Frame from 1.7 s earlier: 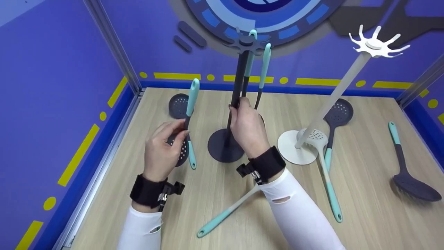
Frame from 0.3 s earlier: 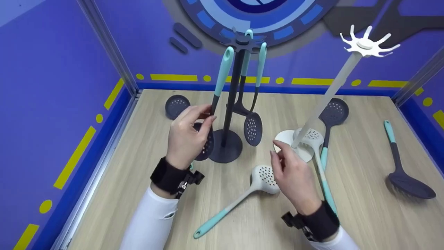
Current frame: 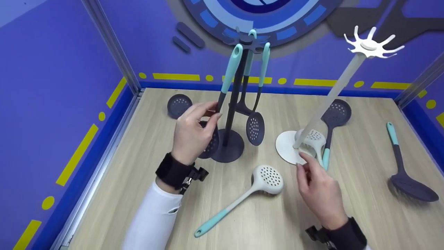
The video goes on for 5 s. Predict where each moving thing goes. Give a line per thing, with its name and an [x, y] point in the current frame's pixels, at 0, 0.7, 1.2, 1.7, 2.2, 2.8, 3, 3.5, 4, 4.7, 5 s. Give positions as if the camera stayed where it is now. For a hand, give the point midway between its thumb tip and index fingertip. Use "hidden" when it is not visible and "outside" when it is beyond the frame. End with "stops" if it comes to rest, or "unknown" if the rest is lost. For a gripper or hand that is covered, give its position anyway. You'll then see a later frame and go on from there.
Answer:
dark round skimmer with teal handle: [220, 103] [222, 103] [222, 103] [211, 107] [213, 107] stops
left hand: [221, 111] [222, 112] [223, 112] [215, 114] [218, 115] [219, 113] [219, 113] [219, 113] [203, 113] [188, 126] [190, 132]
right hand: [301, 162] [317, 166] [316, 166] stops

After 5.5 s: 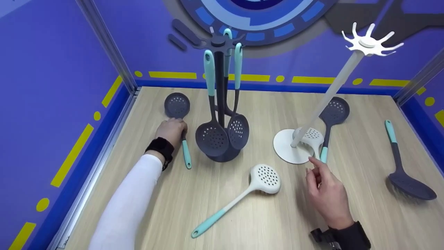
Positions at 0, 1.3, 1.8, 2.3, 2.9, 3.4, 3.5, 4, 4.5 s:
dark perforated ladle with teal handle: [182, 130] [177, 118] [176, 111] [177, 99] [181, 79] [181, 72] [182, 72] [184, 74] [187, 77]
left hand: [186, 136] [183, 120] [182, 114] [186, 103] [190, 84] [190, 79] [190, 79] [192, 81] [194, 84]
right hand: [311, 167] [311, 168] [310, 167] [306, 165] [292, 151] [284, 145] [283, 146] [284, 148] [283, 150]

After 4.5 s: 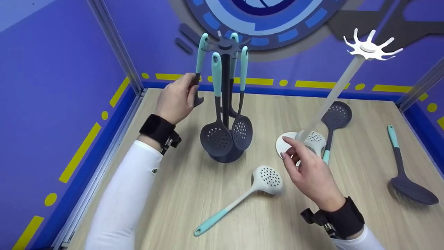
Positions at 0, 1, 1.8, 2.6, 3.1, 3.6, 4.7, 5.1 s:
dark perforated ladle with teal handle: [197, 76] [199, 76] [200, 75] [200, 81] [204, 81] stops
left hand: [200, 85] [202, 84] [203, 82] [204, 89] [209, 90] [210, 92] [211, 93] [206, 95]
right hand: [286, 150] [285, 154] [284, 155] [284, 156] [283, 157] [283, 157] [287, 159] [289, 160]

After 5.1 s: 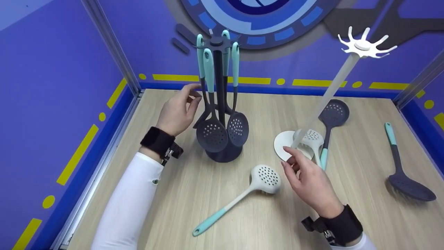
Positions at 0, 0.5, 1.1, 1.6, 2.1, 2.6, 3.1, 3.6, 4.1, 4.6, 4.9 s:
white perforated ladle with teal handle: [240, 197] [240, 197] [240, 197] [240, 197] [240, 197] [240, 197] [241, 197] [248, 191] [265, 175] [295, 165] [320, 160]
left hand: [203, 95] [192, 105] [177, 114] [174, 119] [175, 122] [169, 123] [167, 123] [166, 123] [165, 123] [179, 125] [199, 130]
right hand: [286, 159] [286, 159] [288, 161] [289, 165] [267, 180] [249, 195] [248, 194] [260, 188] [278, 176] [296, 171] [317, 164]

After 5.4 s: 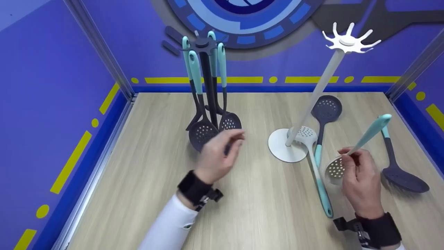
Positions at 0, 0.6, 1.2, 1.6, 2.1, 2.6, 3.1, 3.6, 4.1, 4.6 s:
white perforated ladle with teal handle: [354, 149] [358, 145] [356, 141] [353, 134] [345, 120] [338, 115] [332, 115] [329, 116] [324, 115] [317, 115]
white utensil stand: [316, 95] [316, 95] [314, 96] [307, 92] [298, 92] [294, 95] stops
left hand: [245, 139] [302, 112] [311, 112] [304, 109] [296, 109] [293, 112] stops
right hand: [345, 156] [349, 151] [347, 148] [344, 143] [336, 133] [332, 129] [327, 129] [326, 129] [320, 130] [314, 134]

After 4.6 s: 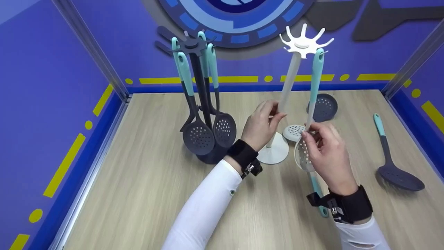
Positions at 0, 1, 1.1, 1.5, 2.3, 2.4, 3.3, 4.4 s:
white perforated ladle with teal handle: [310, 115] [307, 113] [307, 113] [306, 112] [296, 104] stops
right hand: [307, 133] [303, 134] [303, 134] [302, 134] [314, 130] [316, 130] [314, 147] [307, 160]

